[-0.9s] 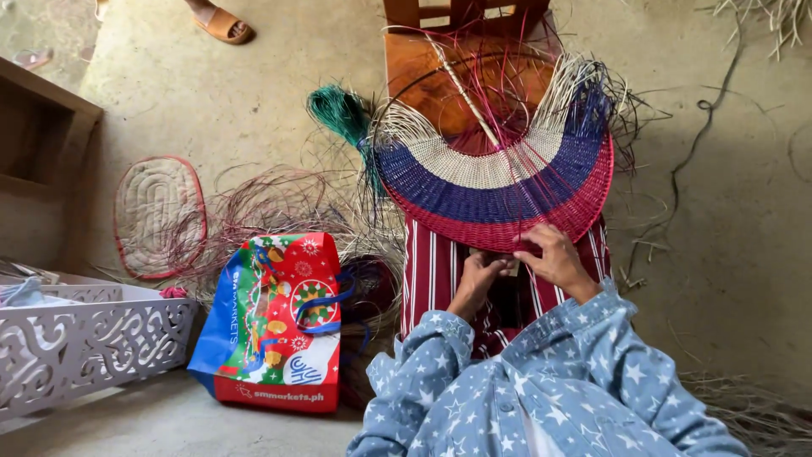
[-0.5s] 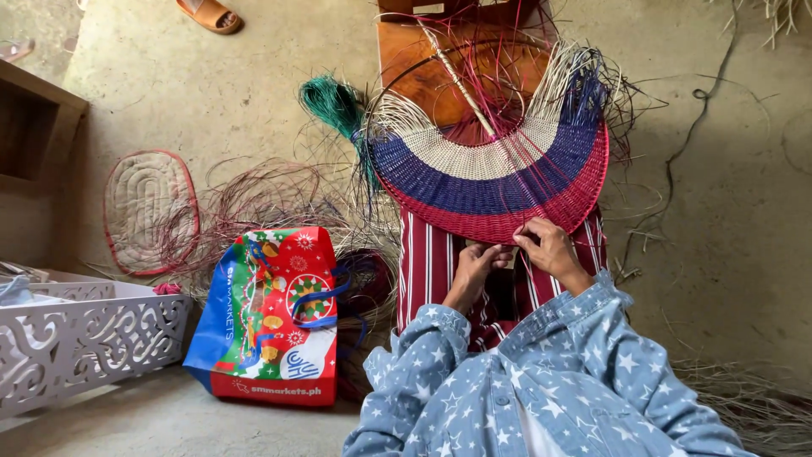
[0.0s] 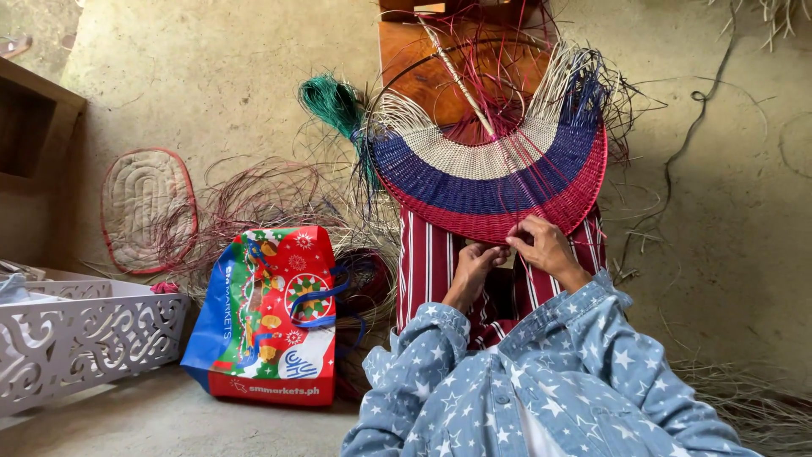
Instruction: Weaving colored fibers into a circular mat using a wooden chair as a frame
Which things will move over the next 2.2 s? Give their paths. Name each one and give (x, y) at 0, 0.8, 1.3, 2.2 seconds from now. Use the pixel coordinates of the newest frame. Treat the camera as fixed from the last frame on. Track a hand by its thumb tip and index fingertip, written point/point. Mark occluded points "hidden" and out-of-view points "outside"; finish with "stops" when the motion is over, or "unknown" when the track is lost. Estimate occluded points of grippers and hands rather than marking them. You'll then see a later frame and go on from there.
thin red fiber strand: (510, 241) (457, 262) (493, 243) (423, 238)
left hand: (499, 246)/(500, 242) (489, 232)/(491, 234) (477, 228)/(497, 245) (309, 235)/(319, 226)
right hand: (510, 238)/(514, 235) (437, 279)/(435, 273) (499, 253)/(497, 245) (519, 258)/(519, 236)

